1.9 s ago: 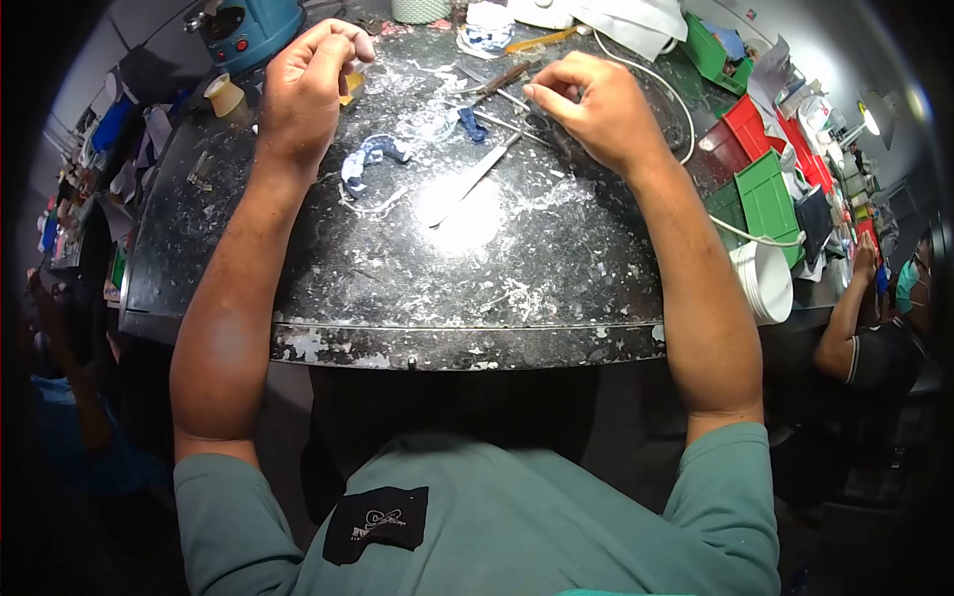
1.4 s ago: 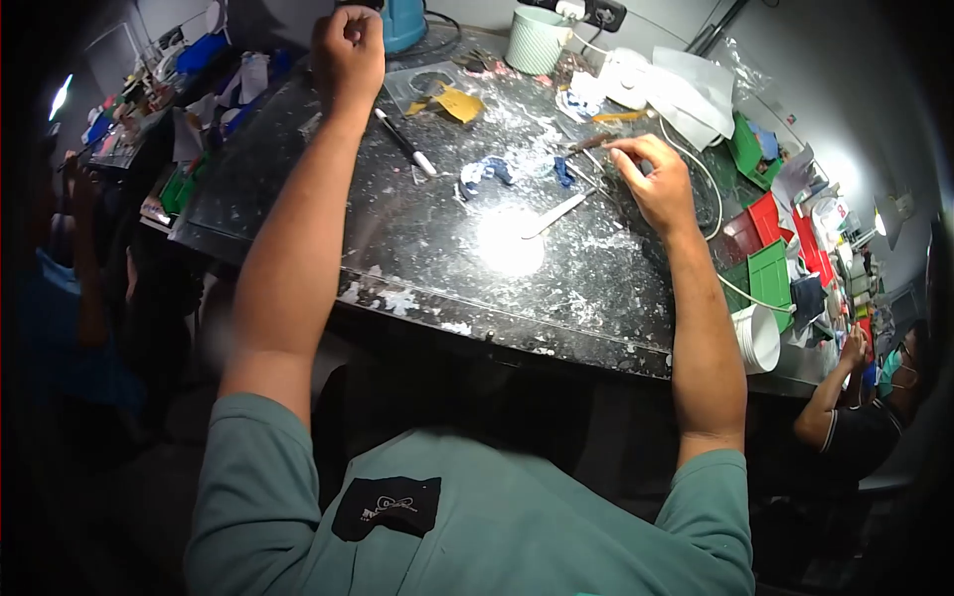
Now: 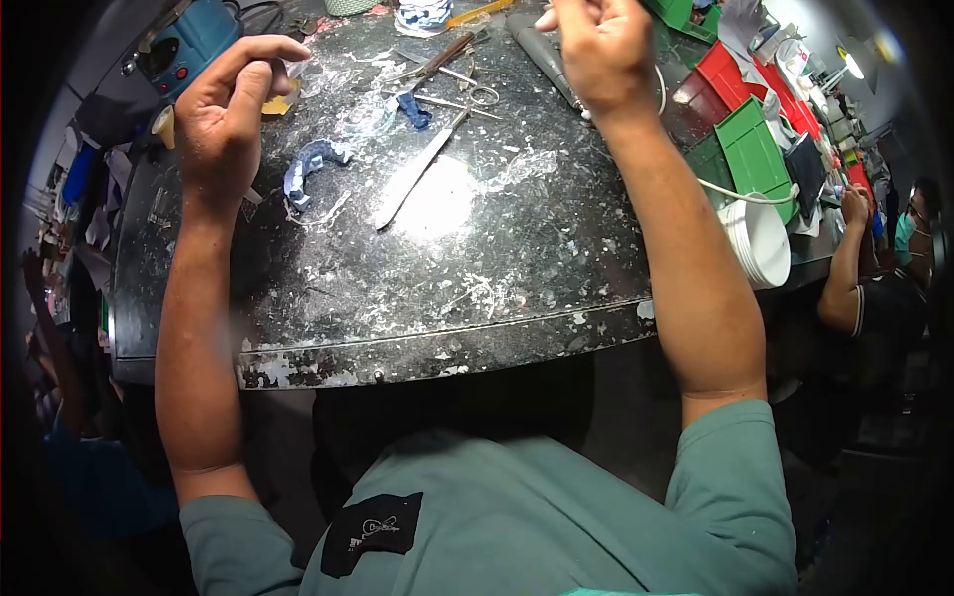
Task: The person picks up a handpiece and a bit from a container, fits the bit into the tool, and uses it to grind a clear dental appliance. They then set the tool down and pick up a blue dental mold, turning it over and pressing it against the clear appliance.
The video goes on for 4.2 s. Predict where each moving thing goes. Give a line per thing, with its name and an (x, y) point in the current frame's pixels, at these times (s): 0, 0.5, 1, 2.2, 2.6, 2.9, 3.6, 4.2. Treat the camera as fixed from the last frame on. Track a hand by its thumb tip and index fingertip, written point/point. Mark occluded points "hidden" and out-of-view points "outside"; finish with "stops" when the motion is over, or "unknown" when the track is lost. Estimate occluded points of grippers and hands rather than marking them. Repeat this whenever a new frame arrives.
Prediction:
dark grey rotary handpiece: (546, 63) (546, 63) (519, 35) (575, 10) outside (692, 177) (653, 193) (492, 47)
white plastic container of bits: (756, 241) (756, 241) (756, 241) (756, 241) (756, 241) (756, 241) (756, 241) (761, 276)
cutting disc bit: hidden hidden hidden hidden outside outside (455, 255) (455, 255)
left hand: (265, 57)/(300, 49) (237, 55)/(273, 42) unknown
right hand: outside (531, 26)/(532, 19) (534, 42)/(537, 34) outside/(582, 5) outside (756, 255)/(456, 207) (811, 63)/(750, 6) (757, 226)/(770, 206)

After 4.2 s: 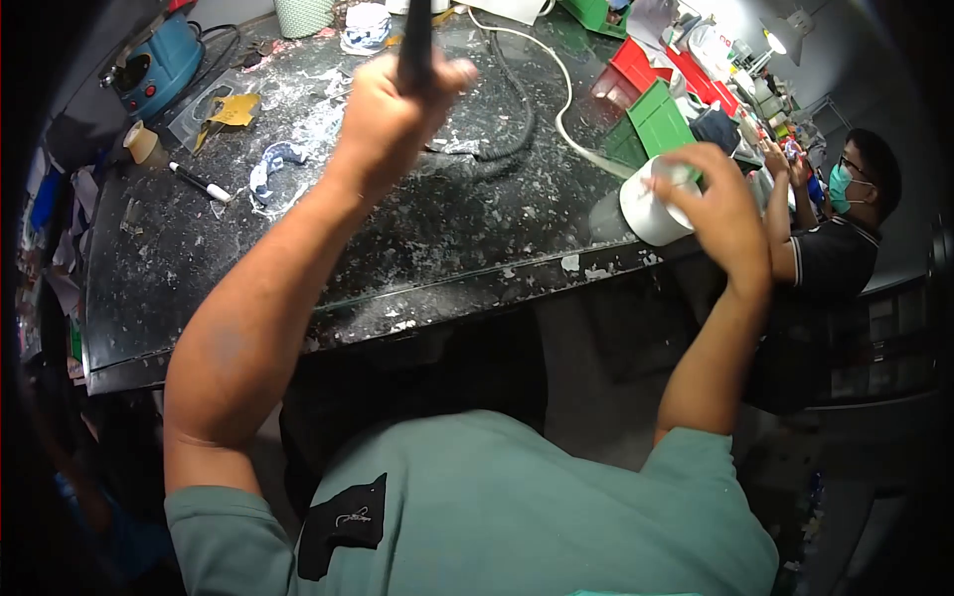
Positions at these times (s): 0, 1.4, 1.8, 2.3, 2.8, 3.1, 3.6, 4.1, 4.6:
dark grey rotary handpiece: (416, 52) (370, 34) (471, 83) (442, 109) (418, 108) stops
white plastic container of bits: (657, 204) (577, 168) (523, 211) (482, 212) stops
left hand: (468, 72)/(441, 104) (431, 29)/(416, 65) (502, 126)/(479, 142) (462, 188)/(430, 163) (443, 173)/(419, 154) (441, 175)/(419, 157) (445, 176)/(426, 159) stops
right hand: (659, 176)/(672, 160) (593, 186)/(599, 124) (562, 168)/(520, 134) (538, 162)/(525, 149) (504, 178)/(500, 165) (500, 192)/(485, 174) (513, 187)/(491, 174) (516, 193)/(503, 178) (501, 187)/(497, 174)

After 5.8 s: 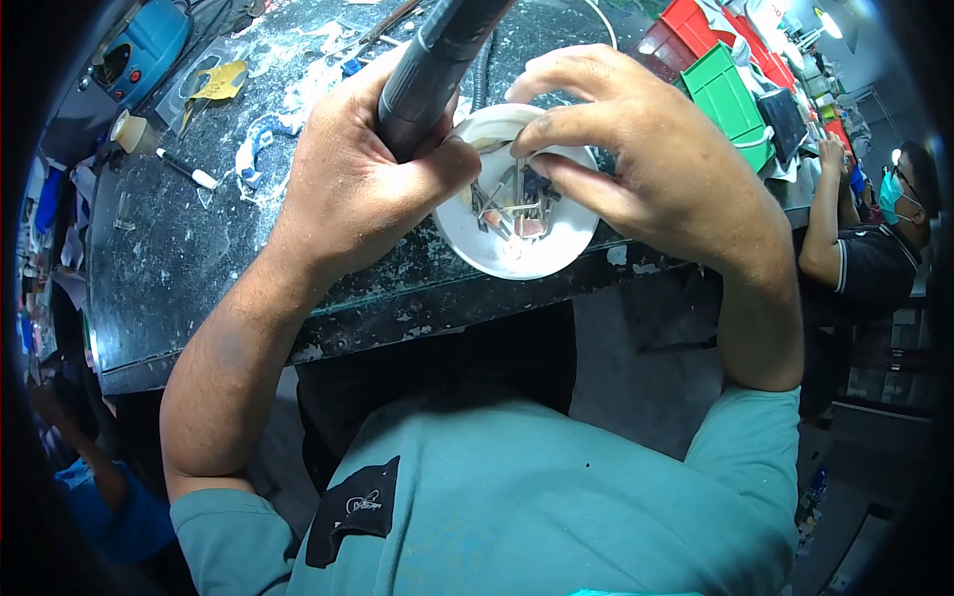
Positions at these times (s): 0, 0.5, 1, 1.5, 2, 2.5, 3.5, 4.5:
dark grey rotary handpiece: (432, 72) (430, 72) (433, 71) (434, 70) (433, 70) (434, 71) (433, 66) (420, 40)
green-tipped grinding bit: hidden hidden hidden hidden hidden hidden (529, 103) outside
left hand: (463, 157)/(447, 128) (464, 159)/(443, 129) (464, 160)/(445, 128) (467, 161)/(455, 120) (477, 155)/(451, 118) (479, 157)/(448, 129) (466, 140)/(454, 113) (466, 76)/(443, 93)
right hand: (554, 161)/(531, 135) (555, 167)/(541, 144) (550, 161)/(538, 142) (537, 161)/(520, 142) (510, 173)/(486, 151) (520, 156)/(494, 130) (567, 128)/(549, 83) unknown

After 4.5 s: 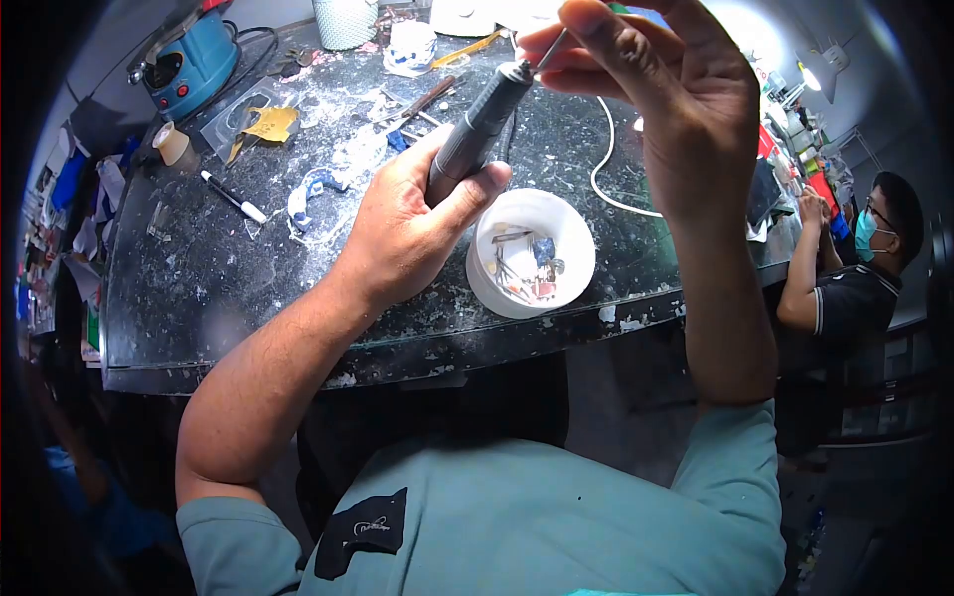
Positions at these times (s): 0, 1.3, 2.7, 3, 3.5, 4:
dark grey rotary handpiece: (471, 137) (379, 81) (554, 108) (498, 171) (499, 167) (472, 120)
white plastic container of bits: (531, 253) (532, 279) (565, 104) stops
clear dental appliance: (359, 153) hidden (356, 121) (365, 109) (338, 90) (347, 109)
green-tipped grinding bit: (552, 51) outside (428, 41) (416, 55) (394, 80) (369, 113)
left hand: (504, 172)/(483, 180) (429, 112)/(414, 133) (348, 132)/(349, 108) (368, 134)/(376, 119) (343, 129)/(362, 105) (340, 118)/(364, 127)
right hand: (582, 12)/outside (528, 345)/(530, 271) (458, 69)/(447, 45) (395, 139)/(404, 85) (407, 137)/(400, 86) (415, 122)/(408, 88)

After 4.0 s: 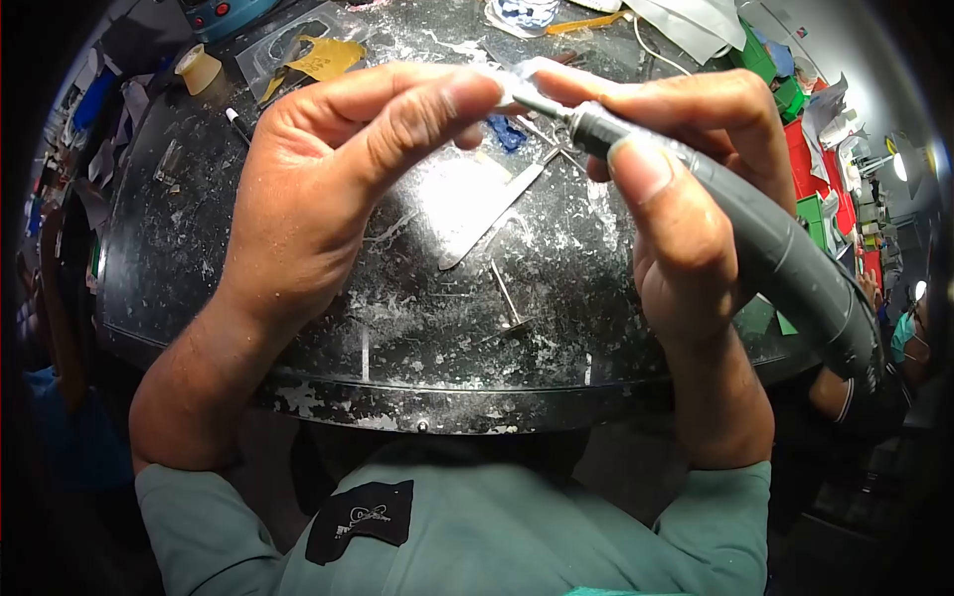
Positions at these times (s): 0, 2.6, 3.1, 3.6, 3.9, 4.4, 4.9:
dark grey rotary handpiece: (745, 223) hidden hidden (742, 232) (759, 226) (773, 220) (760, 220)
green-tipped grinding bit: (537, 101) hidden hidden (553, 88) (566, 82) (559, 84) (554, 84)
left hand: (459, 86)/(486, 106) (451, 115)/(467, 77) (443, 110)/(460, 73) (437, 97)/(463, 56) (427, 98)/(462, 64) (415, 94)/(448, 55) (423, 98)/(455, 58)

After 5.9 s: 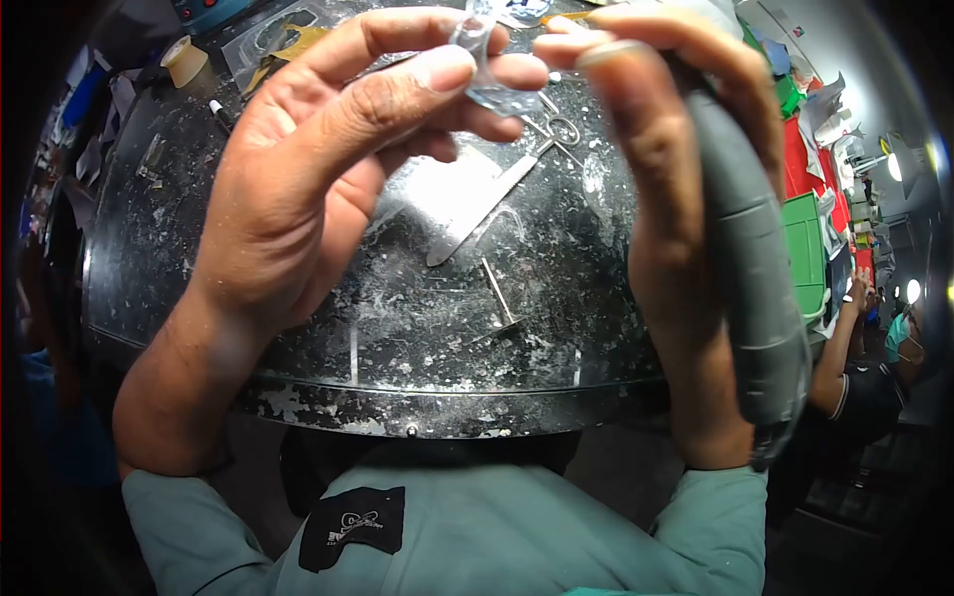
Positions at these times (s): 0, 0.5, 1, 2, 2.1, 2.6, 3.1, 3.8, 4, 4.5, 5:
dark grey rotary handpiece: (745, 231) (759, 161) (753, 182) (740, 229) (734, 224) (724, 220) (722, 221) (756, 226) (750, 223) (746, 221) (741, 221)
clear dental appliance: (489, 63) (502, 61) (543, 143) (471, 77) (472, 79) (470, 89) stops
green-tipped grinding bit: (561, 27) outside (607, 15) (504, 111) (497, 112) (496, 113) (490, 115) (527, 95) (524, 108) (511, 111) (508, 106)
left hand: (410, 56)/(474, 36) (430, 43)/outside (493, 215)/(524, 115) (432, 114)/(461, 57) (432, 114)/(461, 57) (432, 116)/(459, 66) (431, 118)/(465, 64) (438, 124)/(480, 62) (437, 130)/(477, 75) (433, 132)/(472, 73) (450, 132)/(484, 71)
right hand: (537, 28)/outside (620, 66)/(622, 4) (588, 86)/(615, 20) (639, 177)/(615, 95) (652, 183)/(619, 86) (608, 163)/(597, 93) (593, 169)/(576, 97) (660, 156)/(614, 55) (656, 167)/(602, 68) (639, 149)/(610, 89) (629, 163)/(599, 94)

